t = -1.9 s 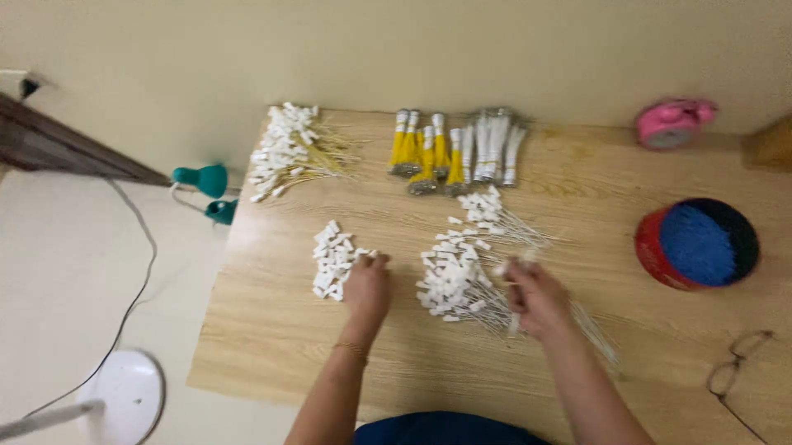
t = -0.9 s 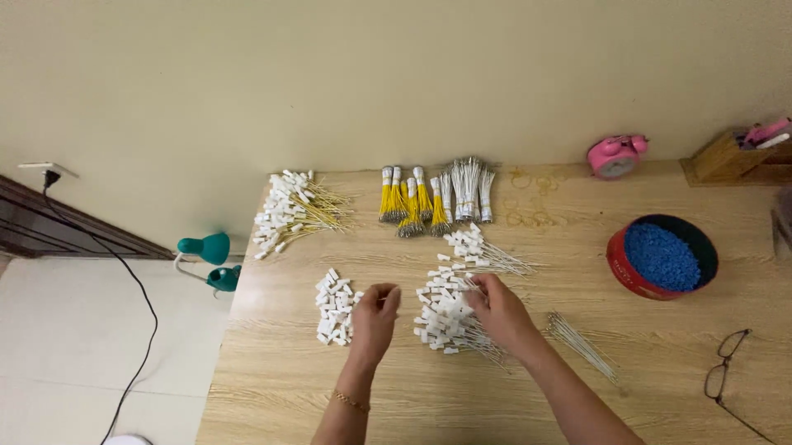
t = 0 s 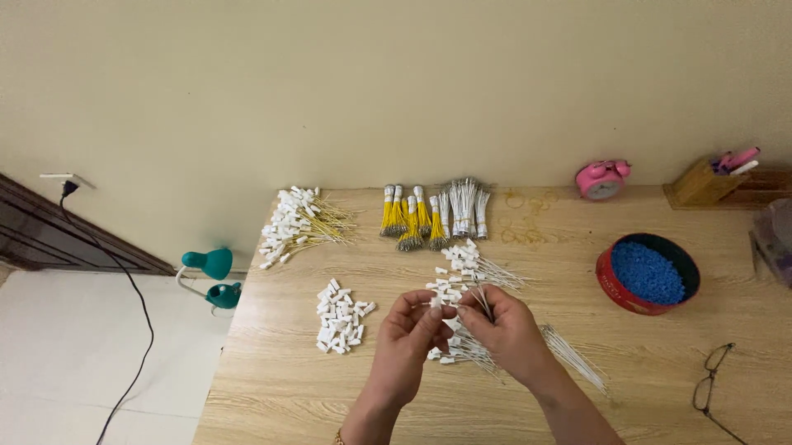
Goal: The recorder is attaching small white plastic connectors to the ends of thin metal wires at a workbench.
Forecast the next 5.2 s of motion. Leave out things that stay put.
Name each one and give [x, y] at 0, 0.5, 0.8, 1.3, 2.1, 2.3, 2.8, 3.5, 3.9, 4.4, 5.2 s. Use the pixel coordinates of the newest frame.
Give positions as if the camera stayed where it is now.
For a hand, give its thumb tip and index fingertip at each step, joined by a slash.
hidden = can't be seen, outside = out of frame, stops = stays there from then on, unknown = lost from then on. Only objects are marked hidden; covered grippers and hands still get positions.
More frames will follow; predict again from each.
small bunch of thin white wires: [480, 300] [483, 308] [483, 311] [474, 317] [458, 304] [460, 305] [477, 293] [480, 298] [478, 297] [482, 307] [477, 307]
small white plastic connector: [436, 303] [443, 307] [440, 309] [444, 317] hidden hidden hidden hidden hidden hidden hidden
left hand: [436, 310]/[436, 295] [430, 310]/[440, 299] [424, 308]/[437, 303] [431, 313]/[443, 308] [401, 311]/[393, 299] [364, 321]/[358, 314] [384, 311]/[377, 306] [441, 297]/[447, 288] [441, 298]/[449, 299] [426, 292]/[431, 278] [430, 297]/[433, 286]

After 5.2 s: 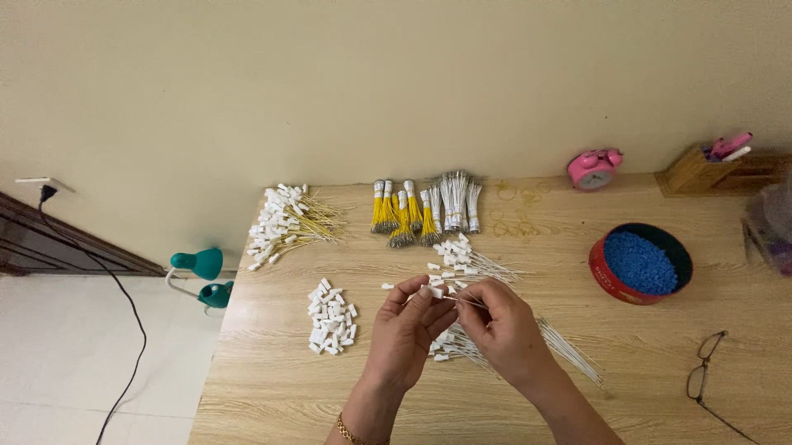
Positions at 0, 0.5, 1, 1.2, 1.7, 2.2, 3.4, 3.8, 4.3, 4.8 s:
small bunch of thin white wires: [469, 300] [452, 307] [455, 304] [453, 298] [462, 290] [460, 300] [461, 305] stops
small white plastic connector: [387, 286] [387, 286] [387, 286] [396, 287] [418, 292] [441, 296] [436, 299] [434, 301] [439, 310] hidden
left hand: [422, 291]/[425, 280] [429, 300]/[431, 295] [371, 312]/[366, 295] [379, 308]/[379, 288] [418, 292]/[419, 287] [436, 300]/[442, 296] [432, 304]/[436, 292] [432, 305]/[434, 294] [434, 313]/[437, 306] [350, 321]/[344, 312]
right hand: [461, 307]/[464, 298] [449, 314]/[455, 307] [453, 308]/[456, 305] [451, 303]/[452, 299] [458, 297]/[456, 292] [453, 306]/[453, 305] [454, 310]/[458, 304] [454, 311]/[457, 304] [446, 316]/[449, 313] [457, 311]/[455, 307]

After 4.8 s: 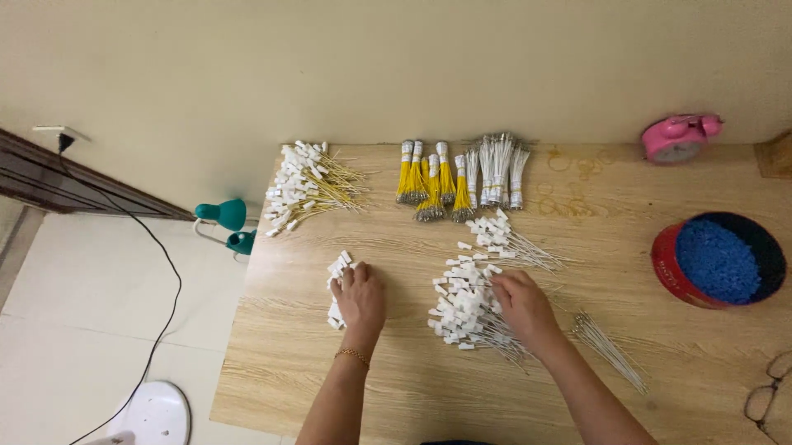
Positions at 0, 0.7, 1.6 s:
small bunch of thin white wires: [494, 283] [504, 286] [501, 300]
small white plastic connector: hidden [452, 267] [475, 280]
left hand: [377, 286]/[371, 275] [454, 275]/[455, 259] [458, 281]/[462, 267]
right hand: [496, 288]/[493, 283] [499, 293]/[497, 284] [502, 312]/[505, 302]

